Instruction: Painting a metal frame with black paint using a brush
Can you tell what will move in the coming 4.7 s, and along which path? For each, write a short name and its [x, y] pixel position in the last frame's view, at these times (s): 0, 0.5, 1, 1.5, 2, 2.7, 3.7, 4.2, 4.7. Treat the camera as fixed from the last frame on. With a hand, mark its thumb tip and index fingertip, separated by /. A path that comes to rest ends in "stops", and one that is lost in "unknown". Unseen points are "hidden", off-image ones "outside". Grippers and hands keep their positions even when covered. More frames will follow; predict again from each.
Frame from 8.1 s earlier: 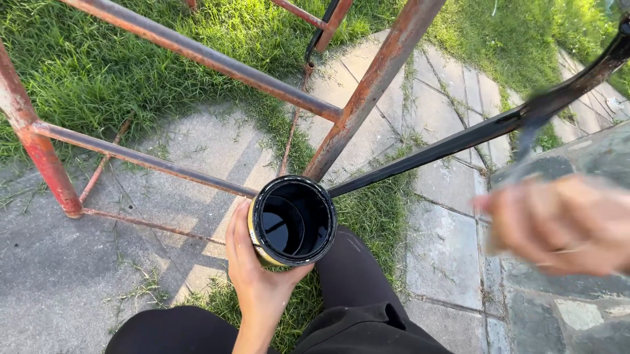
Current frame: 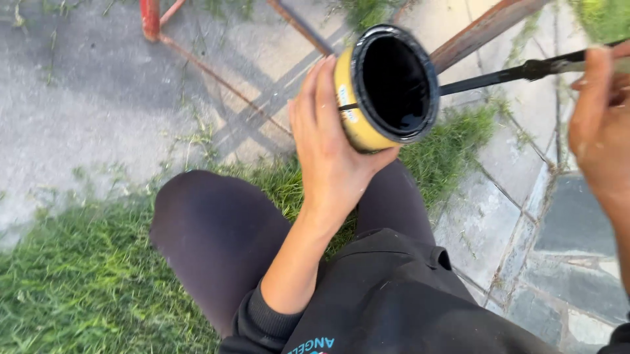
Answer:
yellow can of black paint: [384, 90] [384, 90] [370, 86] [344, 150] [367, 189] [503, 159] [530, 208] [459, 201] [401, 163]
paintbrush with wooden handle: [581, 63] outside outside [488, 164] [528, 119] [555, 174] [572, 204] [525, 207] [485, 167]
left hand: [401, 142]/[332, 64] [401, 137]/[333, 56] [392, 137]/[320, 55] [359, 188]/[317, 135] [391, 228]/[344, 179] [496, 178]/[505, 144] [526, 232]/[523, 178] [446, 243]/[448, 165] [407, 208]/[394, 123]

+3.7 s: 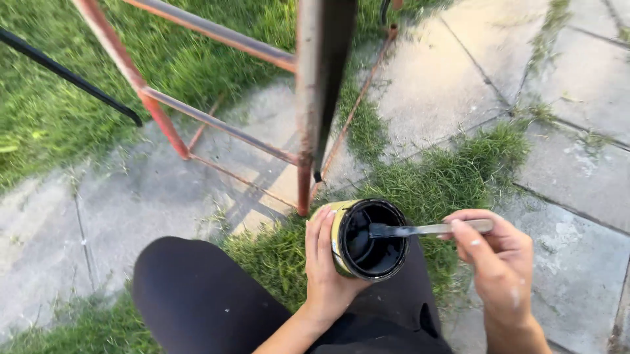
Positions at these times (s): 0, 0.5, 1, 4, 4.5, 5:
yellow can of black paint: [364, 239] [300, 241] [271, 215] [219, 196] [221, 193] [224, 195]
paintbrush with wooden handle: [429, 229] [330, 239] [319, 208] hidden hidden [394, 139]
left hand: [383, 265]/[332, 214] [310, 282]/[273, 213] [286, 252]/[255, 187] [239, 218]/[199, 181] [244, 216]/[200, 179] [247, 218]/[203, 181]
right hand: [456, 225]/[450, 219] [329, 241]/[334, 232] [324, 202]/[328, 201] unknown

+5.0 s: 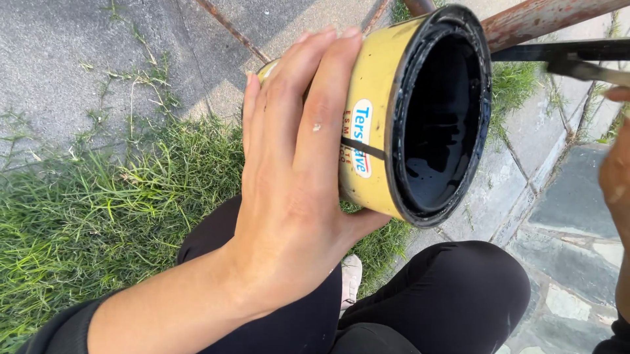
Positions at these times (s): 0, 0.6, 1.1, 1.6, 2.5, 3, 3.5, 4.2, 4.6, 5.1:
yellow can of black paint: [389, 116] [398, 122] [411, 130] [490, 142] [387, 160] [384, 148] [381, 135] [419, 138] [399, 148] [403, 153]
paintbrush with wooden handle: [602, 73] [577, 76] hidden hidden [482, 88] [502, 101] [578, 124] outside [493, 108] [487, 109]
left hand: [421, 187]/[348, 49] [423, 191]/[359, 53] [437, 195]/[375, 59] [464, 220]/[458, 52] [391, 212]/[374, 136] unknown
right hand: [629, 145]/[610, 111] [613, 83]/[577, 82] unknown

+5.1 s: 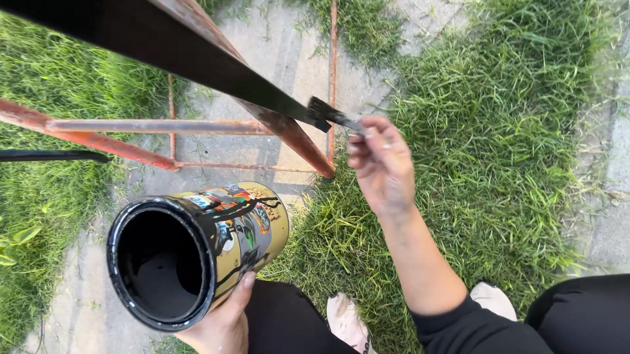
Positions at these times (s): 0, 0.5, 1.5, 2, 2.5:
yellow can of black paint: [199, 251] [189, 265] hidden hidden hidden
paintbrush with wooden handle: [349, 124] [334, 138] [335, 128] [332, 122] [408, 94]
left hand: [258, 272]/[178, 251] [246, 292]/[208, 260] unknown
right hand: [372, 135]/[368, 124] [344, 141]/[341, 133] [351, 137]/[347, 131] [347, 131]/[345, 125] [431, 109]/[441, 101]

